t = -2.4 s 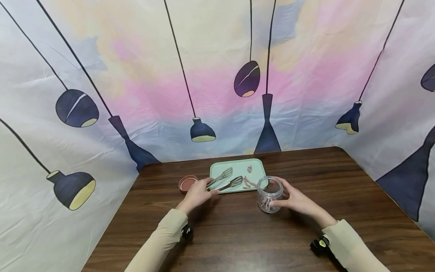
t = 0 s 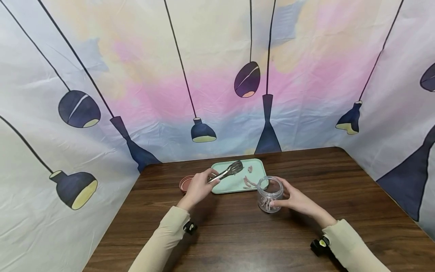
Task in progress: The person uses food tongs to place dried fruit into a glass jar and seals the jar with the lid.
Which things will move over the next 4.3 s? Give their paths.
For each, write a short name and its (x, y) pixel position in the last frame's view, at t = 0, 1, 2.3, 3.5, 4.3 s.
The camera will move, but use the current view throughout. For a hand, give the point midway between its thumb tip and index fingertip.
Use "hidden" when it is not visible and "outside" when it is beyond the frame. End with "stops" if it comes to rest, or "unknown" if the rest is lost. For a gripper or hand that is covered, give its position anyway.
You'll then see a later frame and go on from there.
metal food tongs: (220, 175) (241, 180) (244, 183) (238, 162) (238, 167)
dried fruit piece: (237, 168) (264, 175) hidden hidden hidden
left hand: (214, 178) (234, 184) (239, 187) (234, 164) (231, 170)

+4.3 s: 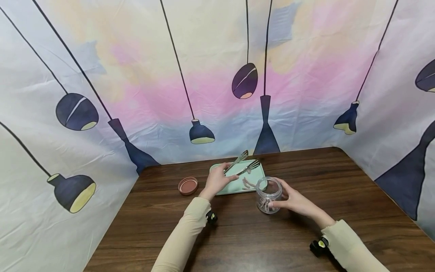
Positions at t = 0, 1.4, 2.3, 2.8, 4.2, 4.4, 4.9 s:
metal food tongs: (237, 168) (236, 174) (234, 173) (232, 165) (239, 161) (239, 164) (243, 175)
curled dried fruit piece: (249, 171) (249, 171) (247, 169) (245, 159) (259, 152) (261, 155) (266, 170)
left hand: (230, 171) (229, 177) (229, 177) (227, 168) (233, 164) (233, 167) (238, 179)

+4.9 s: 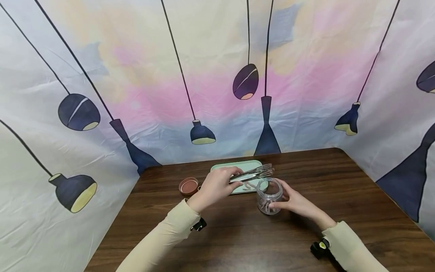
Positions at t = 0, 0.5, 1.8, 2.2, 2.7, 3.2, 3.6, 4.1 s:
metal food tongs: (244, 175) (246, 181) (246, 179) (237, 168) (230, 174) (228, 182) stops
left hand: (238, 179) (239, 184) (239, 182) (229, 172) (223, 177) (222, 183) stops

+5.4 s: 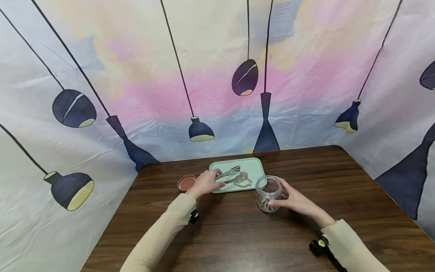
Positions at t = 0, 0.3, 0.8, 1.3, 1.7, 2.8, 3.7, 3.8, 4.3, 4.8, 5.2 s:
metal food tongs: (224, 178) (224, 177) (219, 177) (217, 173) (213, 161) (230, 158) (240, 174) (240, 176) (243, 180) stops
dried fruit strip: (239, 176) (239, 174) (236, 173) (234, 172) (229, 158) (258, 153) (268, 172) (269, 174) (269, 181) (269, 181) hidden
left hand: (219, 181) (218, 180) (213, 180) (211, 176) (207, 164) (223, 161) (235, 176) (235, 177) (238, 182) stops

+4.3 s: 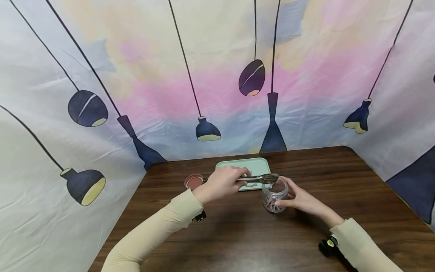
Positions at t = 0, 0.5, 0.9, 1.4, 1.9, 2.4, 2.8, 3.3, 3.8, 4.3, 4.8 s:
metal food tongs: (249, 179) (250, 179) (249, 178) (243, 171) (233, 169) (231, 176) (230, 180) stops
left hand: (244, 181) (244, 181) (244, 182) (236, 174) (226, 171) (224, 178) (224, 182) stops

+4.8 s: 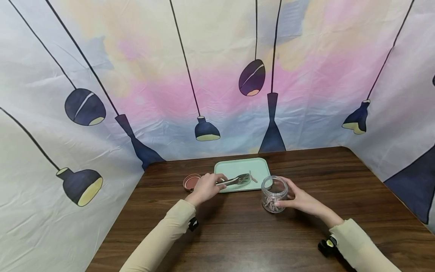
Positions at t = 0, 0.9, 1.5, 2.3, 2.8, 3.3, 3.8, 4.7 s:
metal food tongs: (228, 181) (215, 153) (227, 154) (245, 168) (250, 176) (250, 178) (250, 176) (230, 156)
dried fruit strip: (244, 180) (235, 145) (252, 150) (272, 172) (275, 184) (275, 186) hidden hidden
left hand: (222, 184) (209, 156) (222, 157) (240, 171) (246, 180) (246, 181) (247, 179) (226, 160)

